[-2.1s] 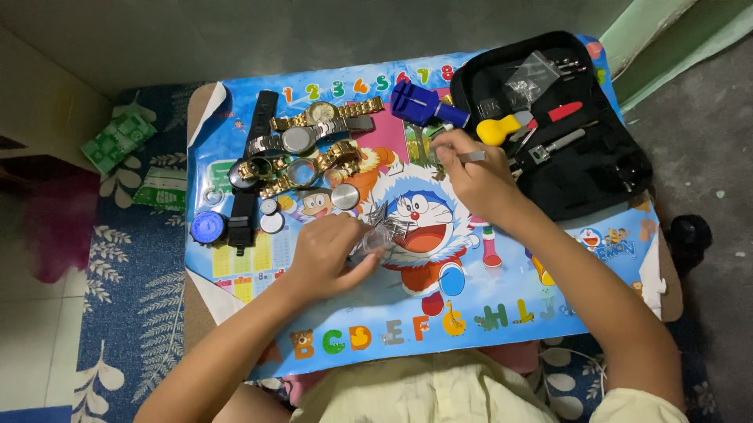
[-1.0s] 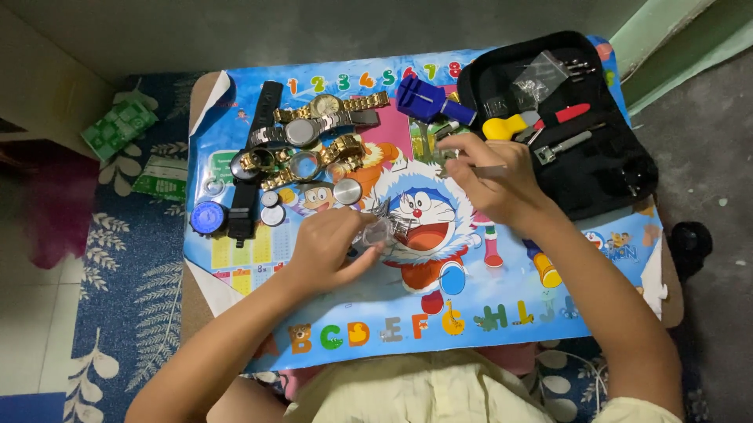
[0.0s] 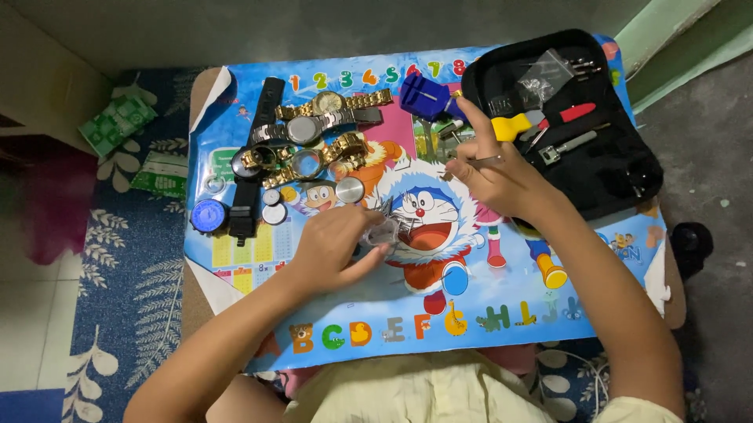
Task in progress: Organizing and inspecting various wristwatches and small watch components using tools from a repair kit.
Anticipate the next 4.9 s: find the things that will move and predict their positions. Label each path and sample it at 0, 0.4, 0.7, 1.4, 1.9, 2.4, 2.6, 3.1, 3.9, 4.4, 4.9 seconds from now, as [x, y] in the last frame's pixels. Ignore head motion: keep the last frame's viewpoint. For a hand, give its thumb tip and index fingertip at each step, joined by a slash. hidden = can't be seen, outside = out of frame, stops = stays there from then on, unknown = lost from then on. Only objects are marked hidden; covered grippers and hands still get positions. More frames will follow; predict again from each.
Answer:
metal tweezers: [476, 162] [472, 163] [481, 163] [474, 180] [455, 188] [429, 222] [421, 222] [437, 189] [438, 186] [431, 192] [436, 202]
left hand: [388, 247]/[382, 224] [390, 245]/[385, 223] [391, 240]/[389, 215] [387, 233]/[386, 210] [390, 234]/[387, 222] [391, 236]/[378, 221] [390, 235]/[378, 220] [388, 235]/[382, 218] [382, 232]/[380, 217] [382, 233]/[381, 217] [368, 218]/[364, 210]
right hand: [449, 163]/[457, 104] [440, 170]/[459, 101] [448, 166]/[459, 101] [444, 179]/[432, 142] [426, 186]/[408, 166] [402, 214]/[393, 193] [401, 215]/[392, 196] [413, 189]/[403, 181] [418, 182]/[412, 173] [412, 190]/[405, 181] [412, 207]/[405, 197]

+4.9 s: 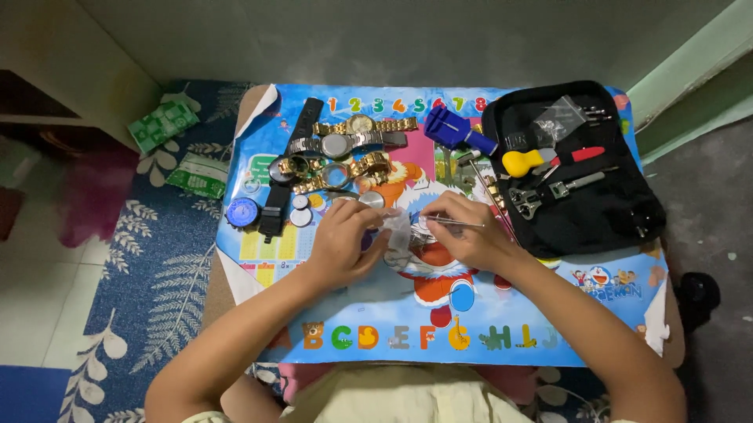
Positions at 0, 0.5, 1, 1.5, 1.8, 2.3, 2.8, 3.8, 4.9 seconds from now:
metal tweezers: [451, 221] [458, 218] [449, 224] [450, 206] [451, 205] [467, 193] [456, 211] [449, 218] [450, 220]
small clear plastic parts bag: [395, 230] [373, 211] [374, 212] [375, 211] [375, 211] [382, 219] [389, 228] [393, 230] [393, 236]
left hand: [387, 229]/[385, 220] [368, 210]/[363, 202] [375, 213]/[372, 204] [372, 213]/[371, 203] [375, 212]/[371, 205] [378, 222]/[377, 216] [393, 241]/[389, 231] [398, 244]/[394, 237] [396, 246]/[386, 237]
right hand: [428, 224]/[422, 214] [436, 217]/[435, 193] [428, 222]/[427, 199] [434, 210]/[432, 190] [434, 209]/[430, 192] [451, 194]/[446, 181] [440, 212]/[433, 198] [432, 221]/[426, 210] [431, 225]/[426, 215]

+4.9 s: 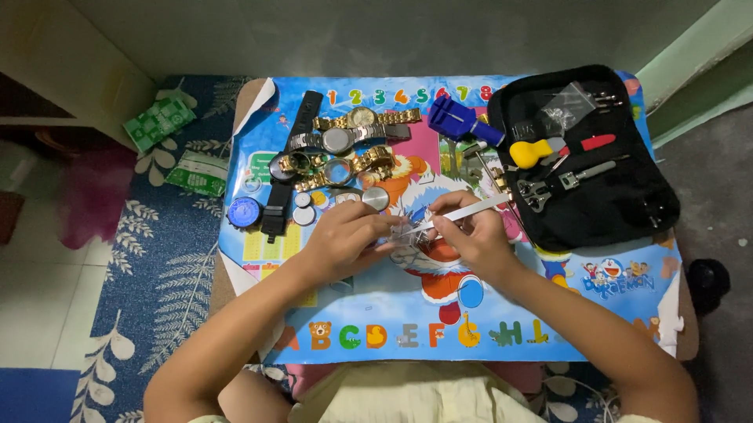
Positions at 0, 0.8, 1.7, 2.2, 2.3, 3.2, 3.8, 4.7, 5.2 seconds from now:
small clear plastic parts bag: [398, 233] [400, 241] [399, 242] [401, 238] [404, 235] [403, 233] [390, 216] stops
left hand: [401, 242]/[391, 233] [400, 250]/[393, 237] [398, 250]/[388, 234] [394, 242]/[384, 233] [391, 237]/[382, 231] [397, 240]/[389, 219] [386, 223]/[383, 208] [385, 225]/[384, 213] [386, 226]/[384, 214]

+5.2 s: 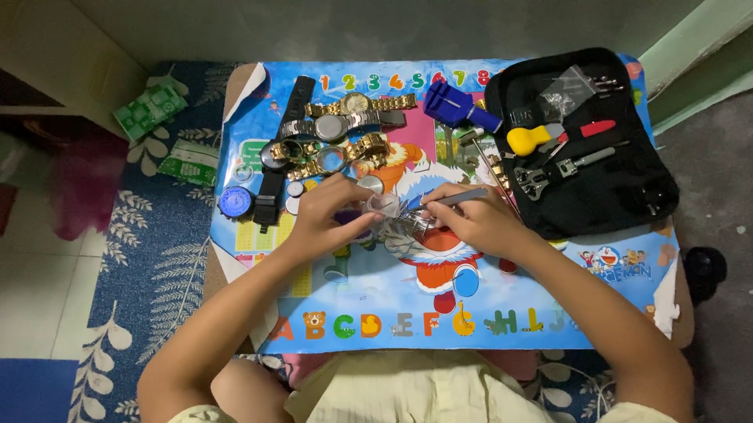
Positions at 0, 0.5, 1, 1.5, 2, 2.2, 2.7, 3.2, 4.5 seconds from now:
metal tweezers: [446, 202] [462, 179] [465, 184] [467, 192] [458, 207] [459, 203] [437, 221] [430, 227] hidden
right hand: [434, 203]/[425, 207] [443, 184]/[429, 190] [453, 184]/[436, 187] [448, 192]/[454, 200] [442, 201]/[451, 210] [443, 199]/[452, 210] [455, 210]/[440, 212] [415, 235]/[408, 202] [422, 216]/[415, 216]

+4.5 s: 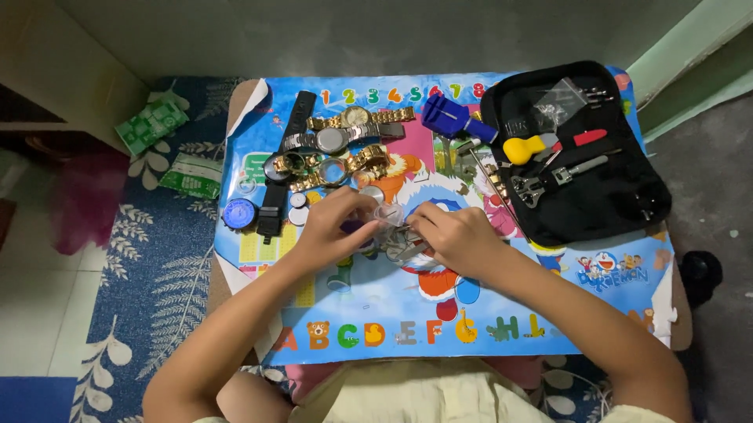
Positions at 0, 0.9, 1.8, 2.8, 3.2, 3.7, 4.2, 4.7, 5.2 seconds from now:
metal tweezers: hidden [423, 241] [451, 225] [427, 236] [424, 238] [417, 245] [416, 243] hidden hidden
right hand: [423, 225]/[416, 225] [419, 214]/[419, 215] [433, 197]/[426, 203] [412, 210]/[408, 214] [416, 210]/[411, 217] [433, 209]/[414, 216] [425, 207]/[419, 212] [413, 216]/[417, 218] [416, 219]/[419, 220]

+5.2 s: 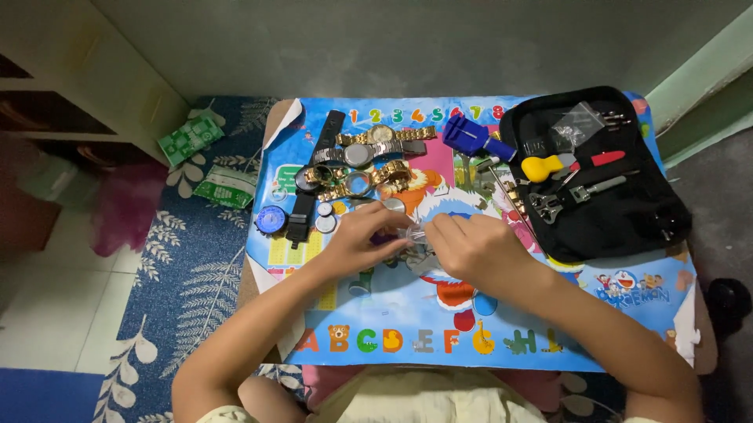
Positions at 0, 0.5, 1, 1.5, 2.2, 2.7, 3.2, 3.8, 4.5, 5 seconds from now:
metal tweezers: hidden hidden [420, 267] [427, 255] [434, 246] [450, 215] [443, 226] [480, 155] [491, 164] [466, 220]
right hand: [437, 230]/[440, 230] [431, 232]/[436, 238] [428, 236]/[426, 236] [427, 227]/[420, 234] [414, 230]/[413, 227] [438, 219]/[428, 209] [436, 231]/[440, 229] [478, 171]/[465, 174] [480, 174]/[472, 176] [459, 221]/[456, 221]

